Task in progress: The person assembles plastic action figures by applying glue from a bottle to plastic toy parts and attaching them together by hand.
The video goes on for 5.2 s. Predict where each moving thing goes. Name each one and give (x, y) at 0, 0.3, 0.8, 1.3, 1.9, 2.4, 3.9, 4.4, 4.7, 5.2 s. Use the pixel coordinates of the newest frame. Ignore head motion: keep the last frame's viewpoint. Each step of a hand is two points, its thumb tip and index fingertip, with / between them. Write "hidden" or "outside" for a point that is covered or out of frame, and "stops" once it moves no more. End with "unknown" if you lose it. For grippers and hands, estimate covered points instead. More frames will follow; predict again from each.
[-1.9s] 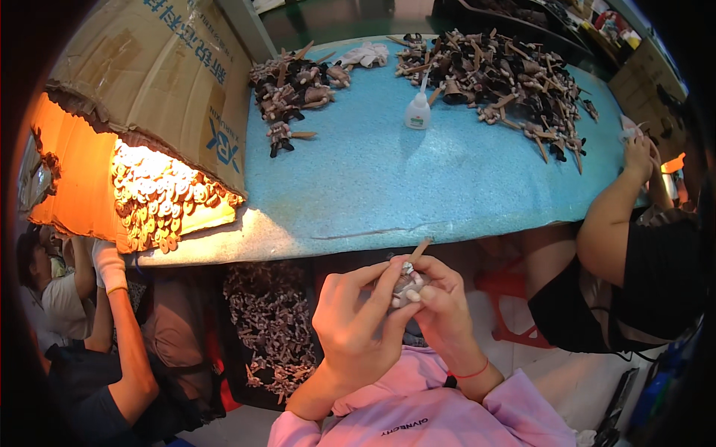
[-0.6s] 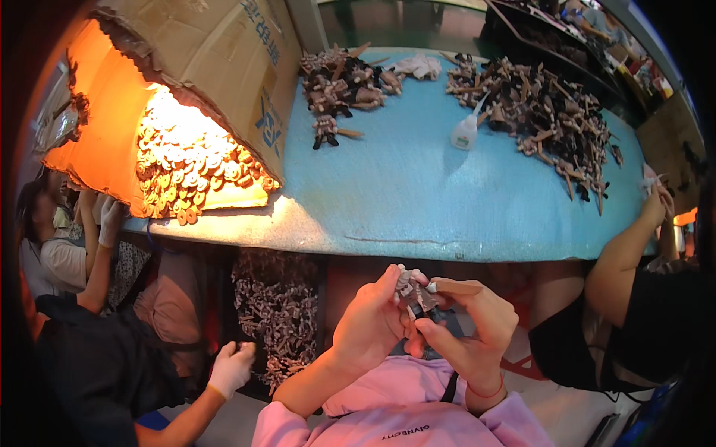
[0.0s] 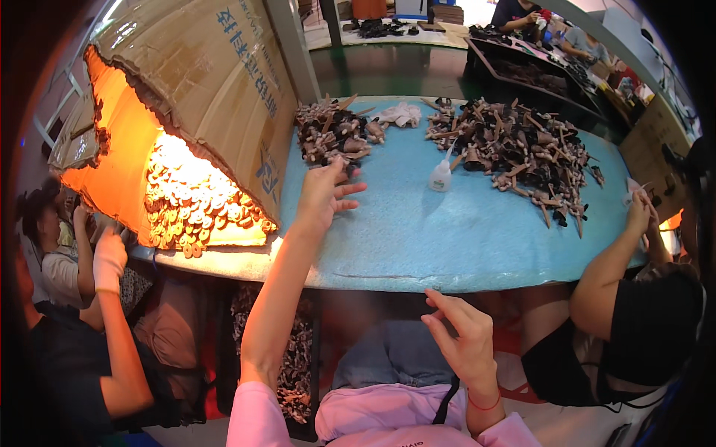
plastic action figure with sword: (477, 158) (477, 158) (477, 156) (484, 229) (387, 322) (369, 321) (346, 319) stops
white glue bottle with long nozzle: (440, 177) (440, 177) (440, 177) (440, 177) (440, 177) (459, 188) (431, 370) (426, 369) (425, 368) (433, 370)
left hand: (340, 161)/(352, 170) (338, 190)/(332, 172) (354, 295)/(368, 282) (413, 307)/(420, 283) (384, 328)/(401, 318) (376, 337)/(380, 317) (343, 324)/(338, 304) (345, 325)/(339, 303) (346, 325)/(341, 304) (353, 326)/(342, 305)
right hand: (426, 320)/(433, 295) (450, 314)/(455, 293) (479, 173)/(473, 157) (497, 241)/(489, 229) (472, 216)/(472, 200) (447, 195)/(452, 185) (405, 398)/(439, 360) (403, 388)/(439, 364) (405, 388)/(438, 360) (409, 395)/(442, 366)

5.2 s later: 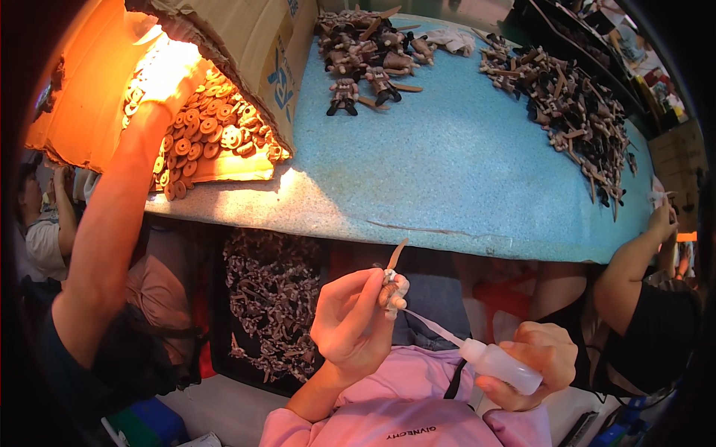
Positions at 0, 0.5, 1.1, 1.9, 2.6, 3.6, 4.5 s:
white glue bottle with long nozzle: (502, 368) (517, 358) (509, 368) (518, 367) (508, 369) (492, 382) (505, 372)
left hand: (388, 296)/(382, 271) (392, 300)/(387, 277) (383, 301)/(386, 282) (399, 316)/(389, 288) unknown
right hand: (463, 392)/(503, 356) (480, 374)/(515, 340) (470, 396)/(508, 356) (480, 394)/(517, 348) (467, 401)/(506, 363) (459, 402)/(496, 365) (467, 388)/(506, 356)

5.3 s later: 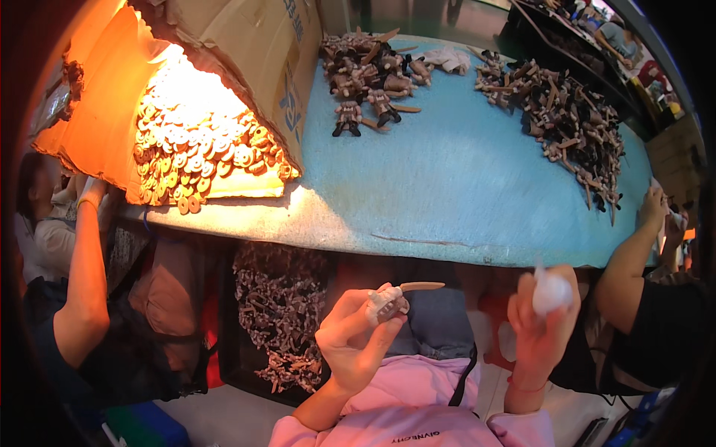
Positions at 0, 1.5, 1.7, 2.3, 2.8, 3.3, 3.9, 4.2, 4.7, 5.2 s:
plastic action figure with sword: (387, 304) (254, 335) (260, 336) (264, 330) (317, 323) (386, 287) (406, 274) (407, 277) (411, 283) (415, 281)
white glue bottle with long nozzle: (550, 293) (460, 118) stops
gray plastic collar piece with hole: hidden hidden hidden (214, 72) (417, 204) (450, 214) (440, 289) (431, 288) stops
left hand: (394, 322)/(391, 300) (263, 348)/(258, 328) (265, 347)/(262, 330) (271, 342)/(269, 324) (323, 335)/(320, 314) (391, 305)/(391, 276) (396, 279)/(397, 258) (394, 280)/(397, 261) (395, 285)/(406, 266) (394, 285)/(402, 267)
right hand: (560, 309)/(539, 287) (247, 67)/(254, 73) (235, 74)/(242, 76) (215, 80)/(224, 79) (413, 211)/(415, 201) (455, 216)/(446, 205) (448, 292)/(439, 271) (442, 287)/(433, 270) (439, 290)/(437, 272) (432, 291)/(434, 275)

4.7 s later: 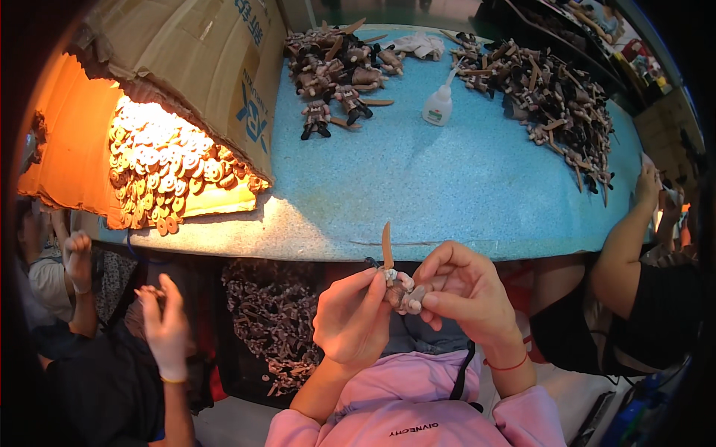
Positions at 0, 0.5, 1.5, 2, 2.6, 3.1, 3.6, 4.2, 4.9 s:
plastic action figure with sword: (396, 289) (399, 289) (405, 297) (405, 304) (414, 317) (412, 311) (419, 308) (431, 310) (439, 309)
gray plastic collar piece with hole: (414, 298) (412, 297) (413, 311) (411, 320) (420, 333) (415, 327) (422, 326) (434, 327) (441, 326)
left hand: (379, 292)/(387, 274) (379, 292)/(384, 275) (402, 320)/(392, 277) (395, 324)/(391, 283) (405, 333)/(405, 296) (403, 331)/(407, 292) (404, 330)/(414, 292) (410, 333)/(424, 293) (419, 332)/(434, 292)
right hand: (425, 297)/(422, 278) (418, 298)/(419, 280) (421, 317)/(431, 301) (422, 323)/(424, 313) (435, 328)/(418, 285) (429, 322)/(414, 277) (436, 322)/(422, 251) (454, 324)/(426, 266) (453, 323)/(433, 265)

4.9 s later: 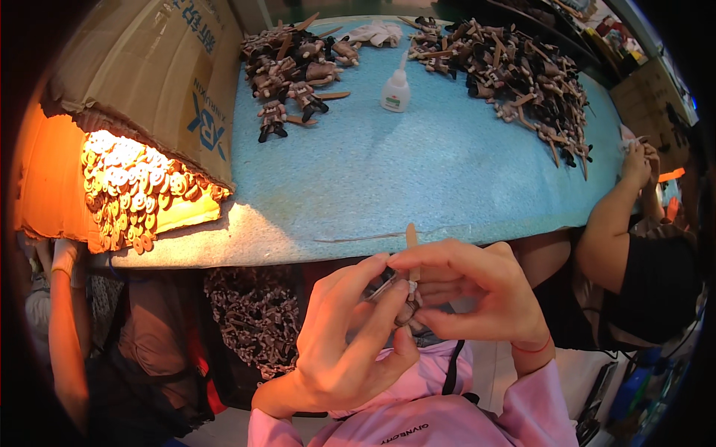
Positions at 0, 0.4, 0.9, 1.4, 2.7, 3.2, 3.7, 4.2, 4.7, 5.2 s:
plastic action figure with sword: (407, 302) (396, 298) (377, 290) (397, 282) (400, 301) (419, 297) (417, 308) (408, 313) (417, 312) (424, 318)
gray plastic collar piece with hole: (412, 320) (402, 317) (356, 292) (377, 281) (379, 302) (399, 300) (398, 315) (405, 324) (424, 320) (431, 329)
left hand: (391, 327)/(399, 285) (376, 317)/(379, 273) (342, 294)/(390, 262) (338, 302)/(357, 286) (380, 318)/(378, 296) (389, 332)/(386, 304) (409, 342)/(417, 279) (421, 341)/(407, 290) (424, 332)/(422, 291) (420, 335)/(428, 300)
right hand: (425, 315)/(393, 257) (425, 305)/(405, 227) (414, 298)/(431, 229) (407, 302)/(434, 245) (407, 315)/(440, 275) (421, 309)/(466, 285) (416, 318)/(465, 300) (424, 323)/(466, 254) (429, 326)/(417, 272) (432, 335)/(423, 275)

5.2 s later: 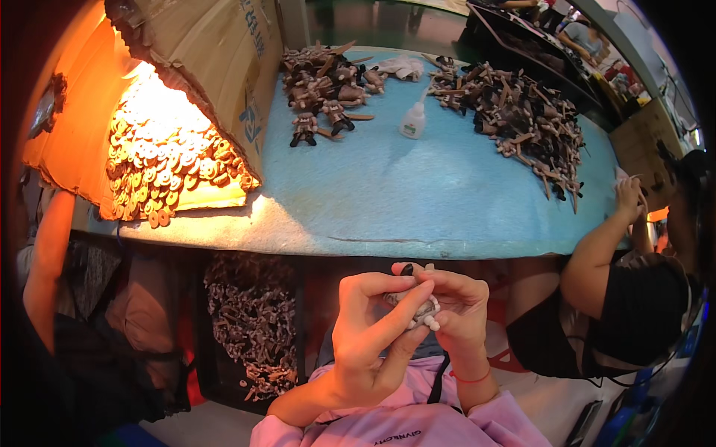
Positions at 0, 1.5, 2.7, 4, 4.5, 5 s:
plastic action figure with sword: (421, 306) (404, 276) (412, 297) (412, 286) (428, 283) (436, 285)
gray plastic collar piece with hole: (426, 316) (389, 270) (401, 291) (408, 297) (427, 297) (440, 293)
left hand: (416, 322)/(426, 288) (361, 271)/(405, 267) (371, 270)/(412, 283) (418, 307)/(419, 276) (422, 305)/(425, 271) (443, 303)/(436, 265)
right hand: (426, 323)/(422, 270) (419, 297)/(434, 266) (421, 321)/(440, 286) (412, 302)/(412, 241) (430, 299)/(432, 234) (441, 296)/(432, 231)

